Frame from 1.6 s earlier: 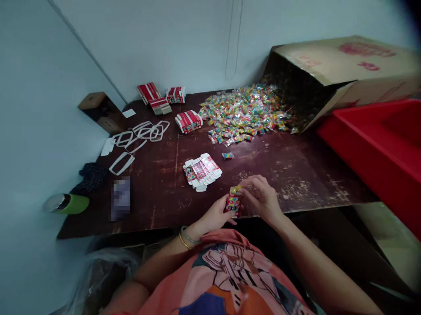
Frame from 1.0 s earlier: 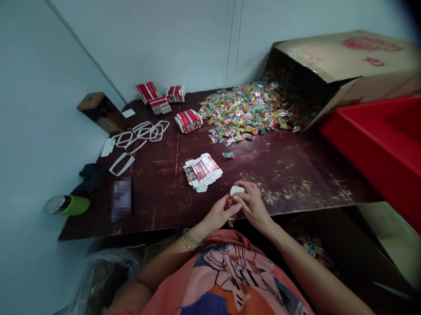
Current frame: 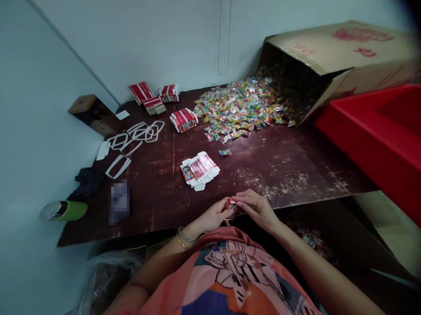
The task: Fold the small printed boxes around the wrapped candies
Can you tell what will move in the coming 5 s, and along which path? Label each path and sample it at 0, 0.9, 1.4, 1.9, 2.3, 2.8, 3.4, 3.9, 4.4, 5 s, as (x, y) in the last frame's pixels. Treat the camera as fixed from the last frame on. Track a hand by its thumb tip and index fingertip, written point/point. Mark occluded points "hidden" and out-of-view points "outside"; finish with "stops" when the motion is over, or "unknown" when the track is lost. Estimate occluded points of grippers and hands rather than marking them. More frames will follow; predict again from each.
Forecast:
small colorful printed box: (207, 164) (201, 161) (209, 161) (216, 195) (225, 215) (236, 226) (236, 232) (233, 228) (213, 231) (229, 196)
blue-green wrapped candy: (225, 152) (225, 152) (225, 152) (225, 152) (225, 152) (225, 152) (225, 152) (225, 152) (226, 153) (230, 182)
left hand: (236, 210)/(240, 203) (212, 197)/(216, 197) (211, 188)/(216, 187) (222, 204)/(222, 198) (240, 223)/(235, 219) (235, 222)/(232, 212) (234, 223)/(236, 206) (235, 230)/(235, 208) (204, 237)/(211, 229) (234, 205)/(234, 189)
right hand: (238, 205)/(231, 199) (212, 169)/(206, 166) (215, 169)/(211, 165) (221, 196)/(217, 189) (229, 214)/(230, 214) (246, 213)/(248, 219) (235, 217)/(238, 230) (236, 228)/(226, 222) (224, 154)/(223, 150) (235, 180)/(235, 180)

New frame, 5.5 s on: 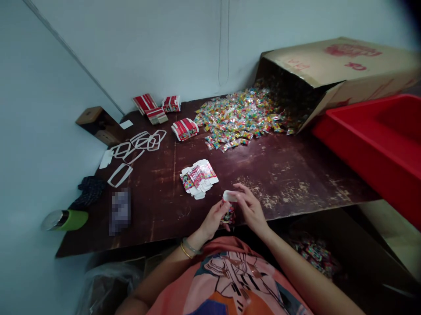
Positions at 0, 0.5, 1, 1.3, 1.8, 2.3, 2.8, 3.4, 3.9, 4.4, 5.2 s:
small colorful printed box: (228, 212) (228, 214) (235, 211) (251, 223) hidden hidden hidden hidden hidden hidden hidden
small colorful printed box: hidden hidden hidden hidden (205, 170) (224, 202) (229, 220) (238, 222) (235, 239) (226, 237) (211, 230)
left hand: (229, 205)/(234, 203) (228, 204)/(232, 208) (231, 207)/(233, 200) (241, 216)/(245, 213) (219, 206)/(224, 207) (227, 212)/(229, 206) (245, 226)/(240, 219) (237, 216)/(231, 203) (231, 231)/(233, 229) unknown
right hand: (235, 196)/(230, 196) (233, 209)/(226, 204) (235, 205)/(228, 200) (260, 212)/(251, 206) (217, 188)/(211, 179) (228, 209)/(224, 201) (234, 220)/(235, 221) (248, 212)/(245, 207) (242, 230)/(238, 226) (226, 226)/(223, 230) (225, 153)/(222, 147)

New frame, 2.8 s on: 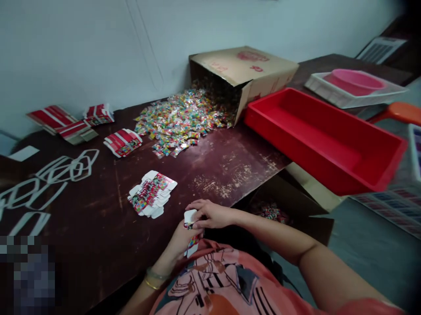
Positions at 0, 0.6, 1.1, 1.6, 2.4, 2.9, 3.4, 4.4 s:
small colorful printed box: (191, 231) (199, 229) (199, 248) (190, 251) (174, 251) (179, 213) (187, 217) (186, 218)
small wrapped candy: hidden hidden hidden hidden (171, 155) (204, 222) hidden hidden
left hand: (206, 230)/(202, 224) (196, 224)/(190, 211) (193, 243)/(197, 237) unknown
right hand: (195, 229)/(196, 229) (205, 215)/(203, 211) (204, 236)/(201, 232) (188, 240)/(187, 244) (175, 161)/(171, 155) (212, 226)/(202, 223) (194, 209)/(191, 208) (191, 218)/(180, 215)

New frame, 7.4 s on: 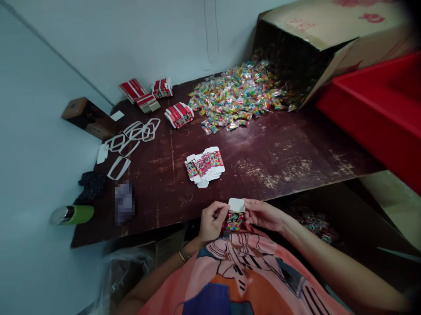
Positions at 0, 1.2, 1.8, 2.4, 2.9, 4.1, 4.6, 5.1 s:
small colorful printed box: (236, 217) (227, 222) (228, 219) (228, 219) (209, 201) (229, 194) (234, 198) (227, 199)
left hand: (228, 208)/(229, 210) (228, 214)/(232, 205) (228, 216)/(231, 204) (229, 217)/(226, 193) (209, 210)/(213, 199) (223, 181)/(234, 190) (236, 195)/(237, 193) (230, 195)/(236, 190)
right hand: (244, 206)/(242, 207) (223, 210)/(217, 213) (228, 208)/(220, 208) (236, 208)/(223, 212) (241, 136)/(241, 130) (242, 186)/(239, 185) (238, 196)/(232, 192) (235, 194)/(228, 187)

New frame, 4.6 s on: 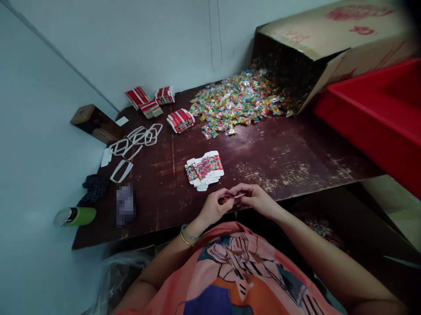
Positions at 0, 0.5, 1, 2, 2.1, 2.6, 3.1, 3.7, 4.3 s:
small colorful printed box: (232, 201) (225, 203) (236, 196) (228, 200) (233, 207) (238, 227) (236, 232) (301, 205) hidden
left hand: (234, 199)/(235, 197) (228, 199)/(234, 194) (236, 207)/(239, 200) (226, 196)/(234, 191) (232, 203)/(239, 196) (234, 222)/(241, 212) (235, 228)/(242, 220) (225, 195)/(225, 188) (216, 195)/(218, 195)
right hand: (236, 200)/(230, 196) (233, 197)/(226, 191) (242, 187)/(237, 183) (241, 197)/(239, 190) (241, 196)/(236, 193) (239, 208)/(236, 213) (244, 228)/(237, 215) (307, 199)/(302, 195) (217, 167)/(213, 163)

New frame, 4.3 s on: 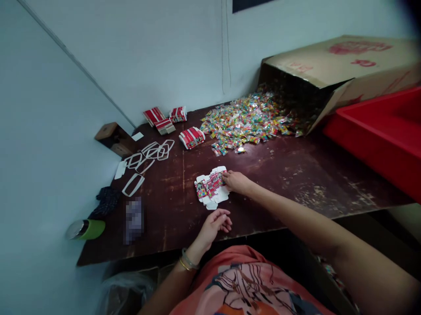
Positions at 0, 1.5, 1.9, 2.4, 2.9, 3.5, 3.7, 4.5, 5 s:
small colorful printed box: (220, 178) (245, 244) (246, 249) (244, 253) (239, 250) (218, 227) (229, 211) (245, 220) (247, 224)
shiny wrapped candy: (240, 150) (240, 150) (240, 150) (240, 150) (240, 150) (240, 166) (249, 200) hidden hidden
left hand: (227, 215)/(230, 215) (239, 237)/(245, 232) (242, 240)/(243, 226) (246, 240)/(255, 234) (242, 246)/(242, 225) (221, 235)/(224, 221) (234, 219)/(232, 207) (253, 231)/(250, 219) (245, 217)/(252, 220)
right hand: (227, 184)/(223, 181) (253, 238)/(251, 238) (252, 236)/(248, 237) (245, 238)/(241, 243) (247, 245)/(236, 240) (244, 171)/(238, 166) (254, 205)/(249, 200) (250, 212)/(248, 212) (251, 220)/(248, 212)

